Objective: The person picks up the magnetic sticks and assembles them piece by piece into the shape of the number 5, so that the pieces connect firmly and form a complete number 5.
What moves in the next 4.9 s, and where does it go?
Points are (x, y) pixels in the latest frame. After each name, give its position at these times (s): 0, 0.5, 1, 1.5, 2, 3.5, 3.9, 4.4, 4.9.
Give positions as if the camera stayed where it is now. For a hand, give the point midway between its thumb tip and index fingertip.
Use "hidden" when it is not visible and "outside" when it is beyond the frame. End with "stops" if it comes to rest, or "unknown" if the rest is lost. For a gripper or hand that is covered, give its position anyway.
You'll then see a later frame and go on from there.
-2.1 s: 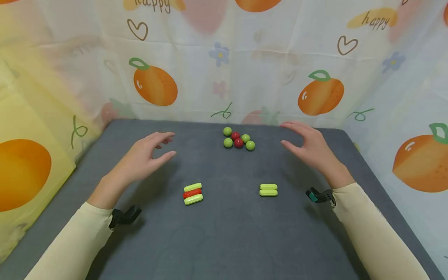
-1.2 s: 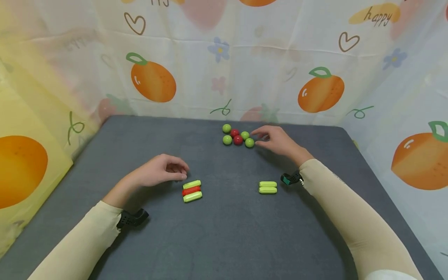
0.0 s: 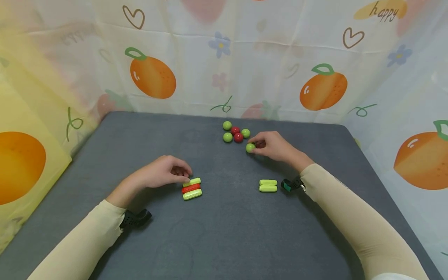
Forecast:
lime magnetic stick: (192, 182) (192, 182) (194, 179) (209, 156) (224, 149) (236, 152) stops
left hand: (187, 179) (187, 182) (190, 180) (204, 158) (220, 150) (232, 152) (226, 133) (226, 135) (224, 138)

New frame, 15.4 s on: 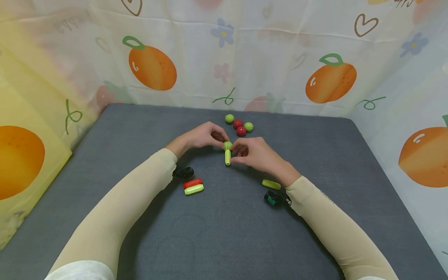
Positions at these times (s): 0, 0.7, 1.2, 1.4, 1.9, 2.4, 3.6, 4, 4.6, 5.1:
green magnetic ball: (249, 127) (249, 127) (248, 127) (248, 128) (250, 127) (251, 126) (249, 139) (244, 148) (231, 167) (229, 171)
right hand: (227, 156) (248, 122) (244, 127) (244, 128) (246, 127) (248, 126) (245, 140) (241, 149) (228, 168) (225, 169)

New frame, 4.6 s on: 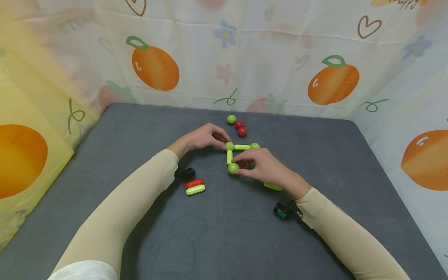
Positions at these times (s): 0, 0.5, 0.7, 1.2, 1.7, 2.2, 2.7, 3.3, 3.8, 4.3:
lime magnetic stick: (273, 187) (273, 187) (273, 187) (273, 187) (273, 187) (273, 187) (273, 187) (270, 182) (260, 174) (255, 171)
left hand: (225, 145) (225, 145) (225, 145) (225, 145) (225, 146) (224, 138) (220, 154) (226, 168) stops
right hand: (230, 168) (227, 170) (227, 169) (226, 170) (226, 170) (233, 161) (260, 164) (260, 184) (250, 175) (245, 173)

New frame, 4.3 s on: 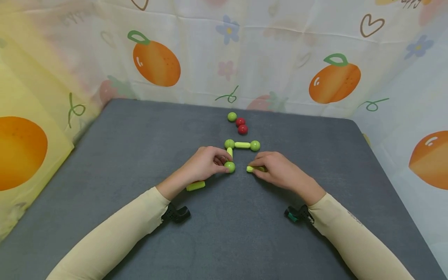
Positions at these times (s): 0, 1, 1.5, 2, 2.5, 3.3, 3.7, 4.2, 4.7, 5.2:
lime magnetic stick: (255, 169) (244, 168) stops
right hand: (246, 170) (236, 168) (235, 170) (234, 169) (234, 168) (239, 153) (242, 126) (238, 131) (242, 133) (246, 130)

